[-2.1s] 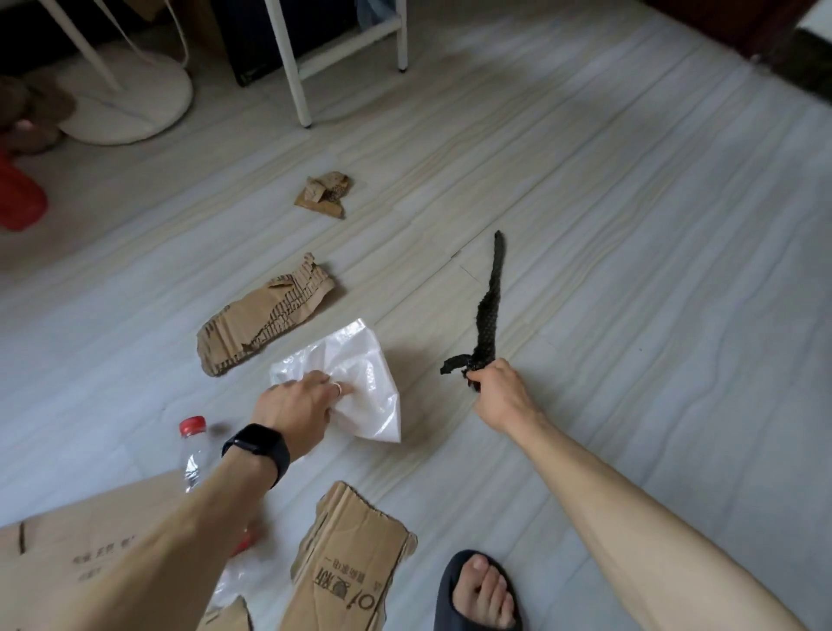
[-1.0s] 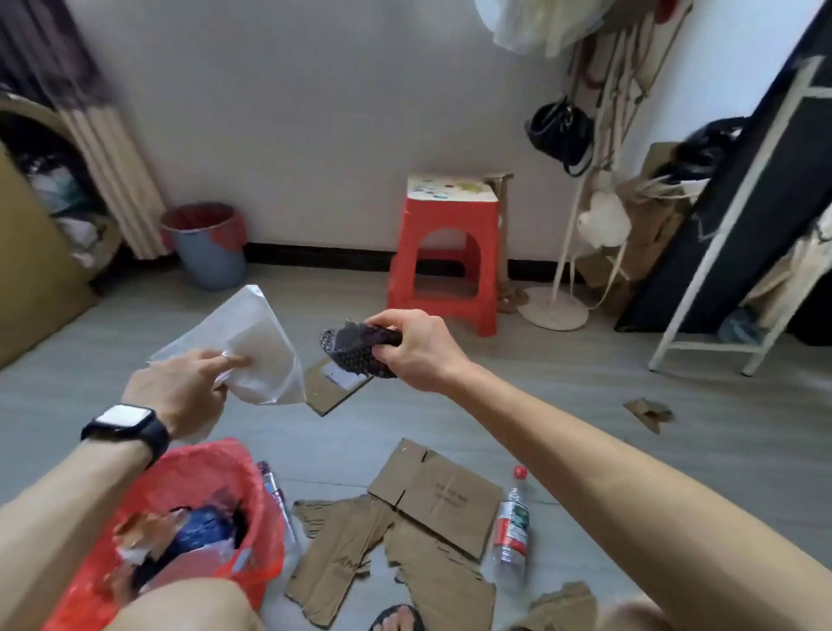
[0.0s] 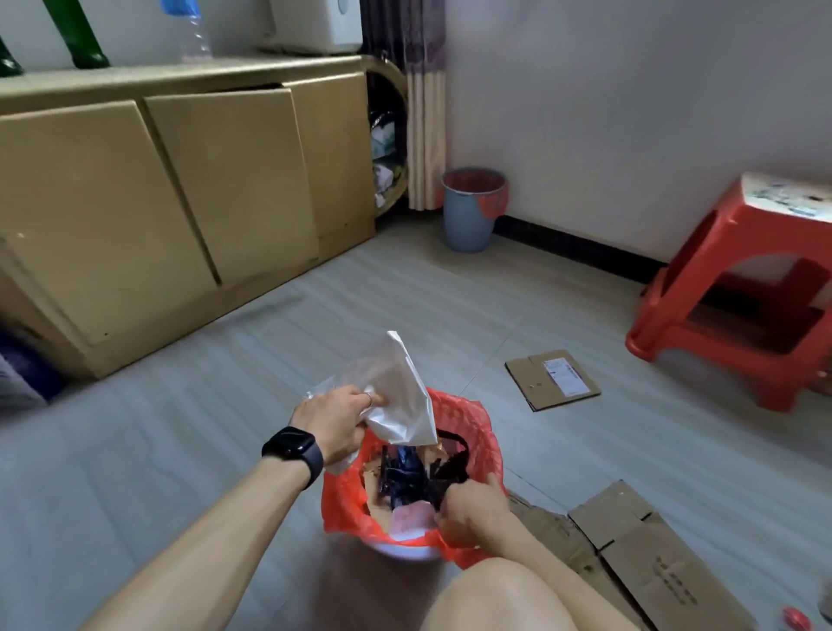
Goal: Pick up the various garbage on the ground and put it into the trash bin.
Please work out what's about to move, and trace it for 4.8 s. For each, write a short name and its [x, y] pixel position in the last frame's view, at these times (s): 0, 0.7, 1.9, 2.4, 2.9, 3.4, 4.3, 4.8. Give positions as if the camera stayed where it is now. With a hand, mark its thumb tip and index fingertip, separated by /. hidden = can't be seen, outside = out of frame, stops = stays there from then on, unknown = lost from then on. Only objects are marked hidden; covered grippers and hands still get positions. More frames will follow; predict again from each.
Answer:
white plastic bag: [390, 394] [780, 382] outside [818, 522] outside [826, 510] outside outside
left hand: [360, 419]/[387, 394] [713, 424]/[749, 376] [826, 452]/outside [783, 451]/[775, 417] [767, 425]/[779, 401] [782, 444]/[765, 413] [775, 444]/[761, 408] [787, 432]/[785, 438]
right hand: [450, 513]/[452, 513] outside outside outside outside outside outside outside

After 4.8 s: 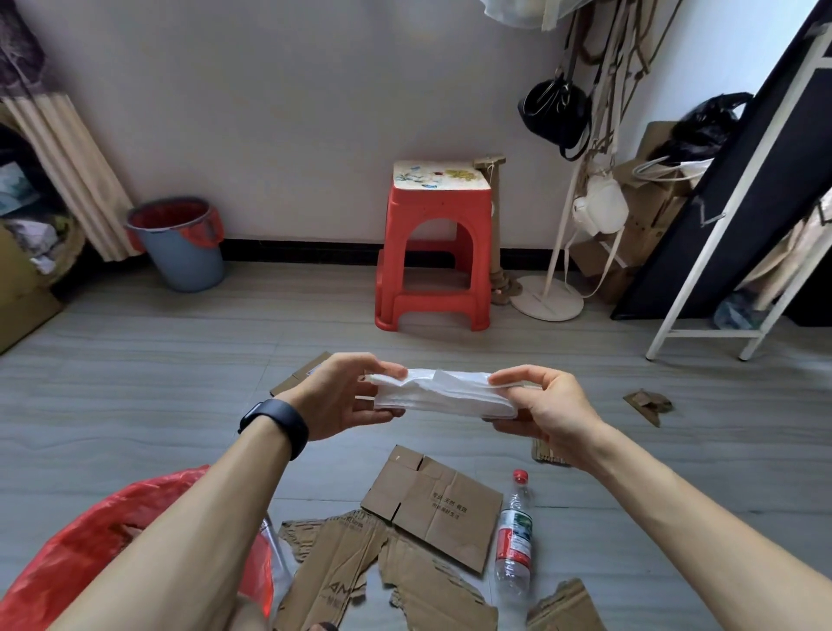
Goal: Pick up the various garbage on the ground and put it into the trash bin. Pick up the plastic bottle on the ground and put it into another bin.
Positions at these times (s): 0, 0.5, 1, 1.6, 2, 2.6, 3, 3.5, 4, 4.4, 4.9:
white plastic bag: [445, 393] [428, 379] [361, 389] [169, 577] [196, 576] [206, 579] [184, 568] [149, 594] outside stops
red-capped plastic bottle: [515, 544] [515, 544] [515, 544] [515, 544] [515, 544] [515, 544] [515, 544] [515, 544] [515, 544] [515, 544] [499, 516]
purple-capped plastic bottle: [276, 553] [276, 553] [276, 553] [276, 553] [276, 553] [276, 553] [276, 553] [276, 553] [276, 553] [276, 553] [266, 494]
left hand: [400, 376]/[409, 378] [373, 389]/[380, 369] [319, 391]/[318, 378] [112, 627]/[144, 575] [208, 630]/[216, 552] [226, 625]/[218, 552] outside/[207, 548] [189, 624]/[161, 601] outside [275, 484]/[272, 466] [287, 538]/[276, 506]
right hand: [498, 395]/[489, 385] [482, 397]/[475, 373] [412, 414]/[400, 397] [203, 567]/[225, 504] [225, 556]/[226, 492] [233, 561]/[233, 495] [217, 556]/[221, 494] outside/[209, 539] [125, 609]/[163, 568] [387, 501]/[407, 490] [477, 546]/[513, 516]

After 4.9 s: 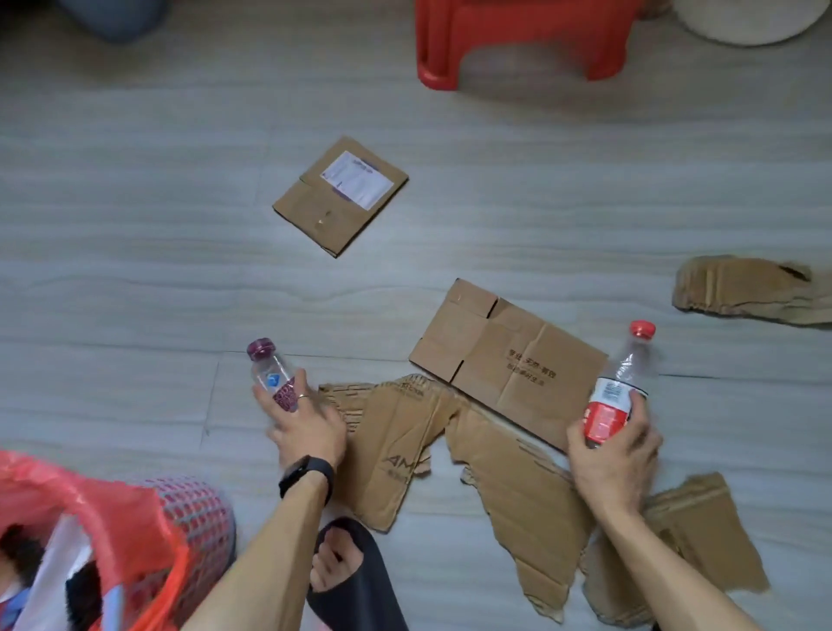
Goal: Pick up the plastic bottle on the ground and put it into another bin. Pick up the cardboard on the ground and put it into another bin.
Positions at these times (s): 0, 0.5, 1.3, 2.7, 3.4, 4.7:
red-capped plastic bottle: [614, 397] [599, 385] hidden hidden hidden hidden
purple-capped plastic bottle: [278, 384] [288, 361] hidden hidden hidden hidden
left hand: [326, 411]/[306, 374] [333, 384]/[303, 354] unknown
right hand: [576, 430]/[637, 400] [565, 420]/[617, 374] unknown

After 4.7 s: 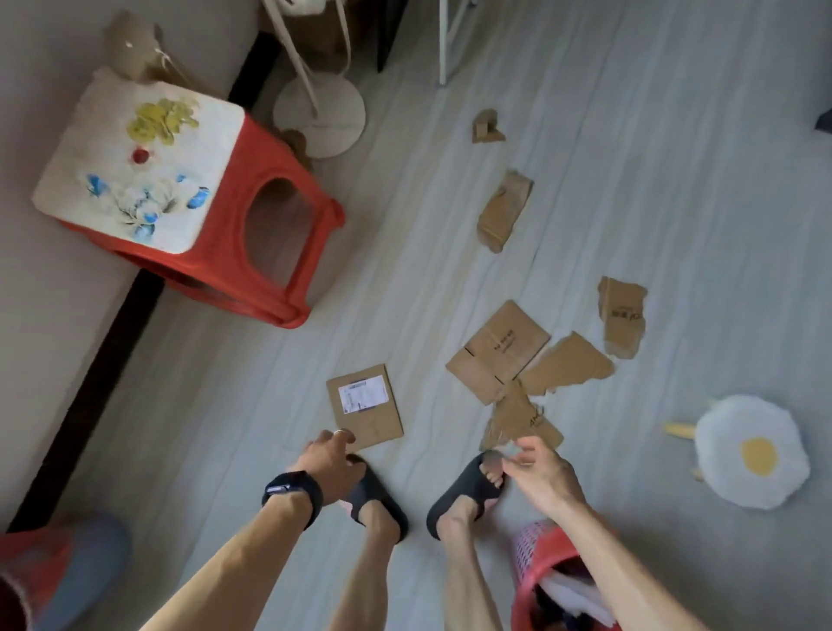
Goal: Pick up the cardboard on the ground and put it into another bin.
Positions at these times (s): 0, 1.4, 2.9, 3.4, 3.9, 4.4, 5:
cardboard with white shipping label: [364, 406] [365, 394] outside outside outside outside hidden
torn cardboard printed AM: [517, 419] [463, 413] outside outside [7, 567] [17, 619] [17, 619]
left hand: [363, 460]/[353, 436] [350, 400]/[346, 395] outside outside outside outside outside
right hand: [503, 463]/[514, 449] [461, 404]/[469, 406] outside outside outside outside outside

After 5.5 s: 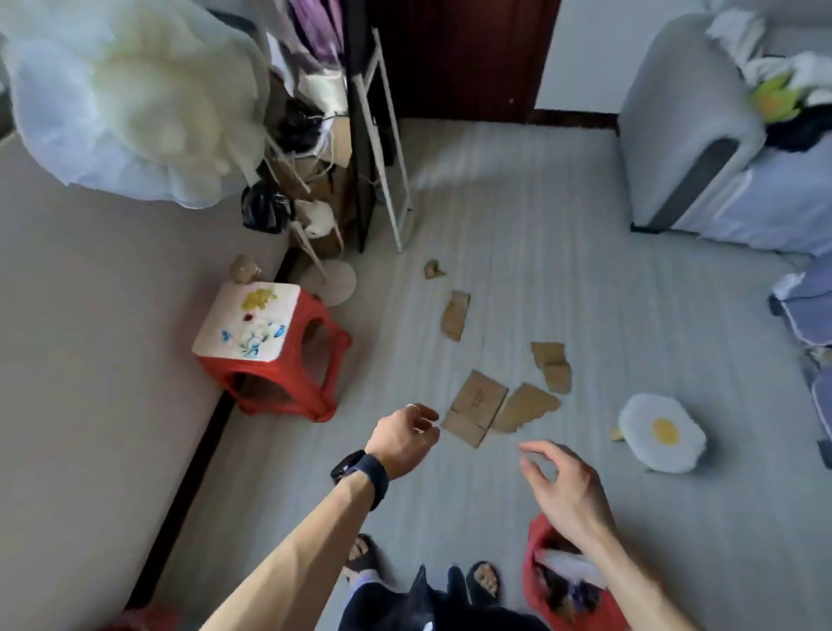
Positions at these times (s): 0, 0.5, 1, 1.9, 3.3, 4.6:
flattened rectangular cardboard box: [474, 407] [474, 407] [474, 407] [482, 416] [414, 327] outside
torn cardboard with Chinese logo: [553, 366] [553, 366] [553, 366] [522, 379] [467, 300] [155, 592]
left hand: [435, 430]/[437, 420] [495, 335]/[495, 333] [497, 334]/[495, 330] [487, 397]/[491, 379] [414, 316]/[409, 315] outside
right hand: [523, 465]/[518, 454] [567, 367]/[572, 351] [554, 344]/[564, 336] [521, 407]/[538, 384] [485, 313]/[489, 295] [138, 618]/[125, 592]

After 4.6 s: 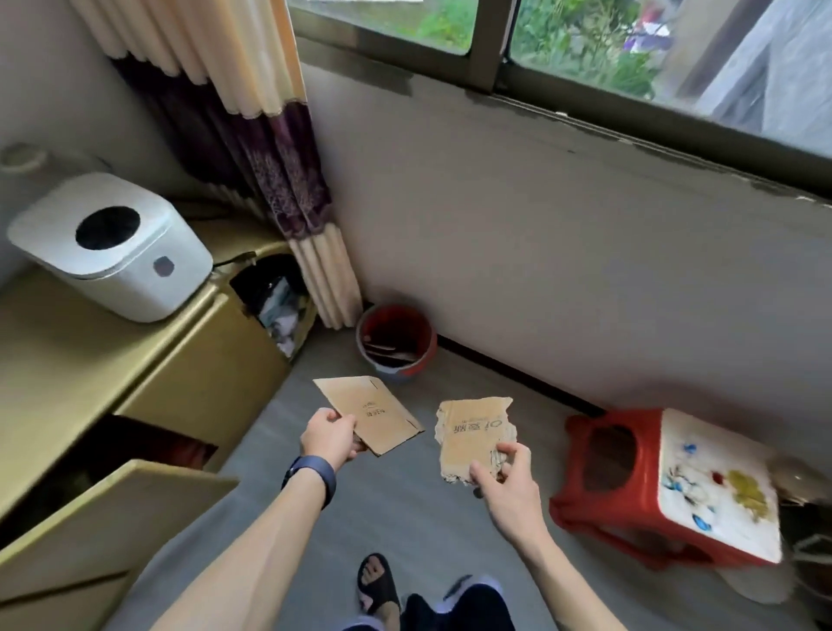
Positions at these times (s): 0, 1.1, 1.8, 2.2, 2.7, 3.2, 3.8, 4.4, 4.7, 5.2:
flattened rectangular cardboard box: [370, 412] [392, 350] [392, 350] [392, 350] hidden hidden hidden hidden hidden hidden
torn cardboard with Chinese logo: [473, 437] [398, 341] [398, 341] hidden hidden hidden hidden hidden hidden hidden
left hand: [350, 418]/[348, 419] [365, 325]/[369, 329] [462, 335]/[464, 339] [496, 566]/[496, 566] outside outside outside outside outside outside
right hand: [474, 466]/[495, 449] [410, 313]/[412, 316] [473, 354]/[472, 349] outside outside outside outside outside outside outside

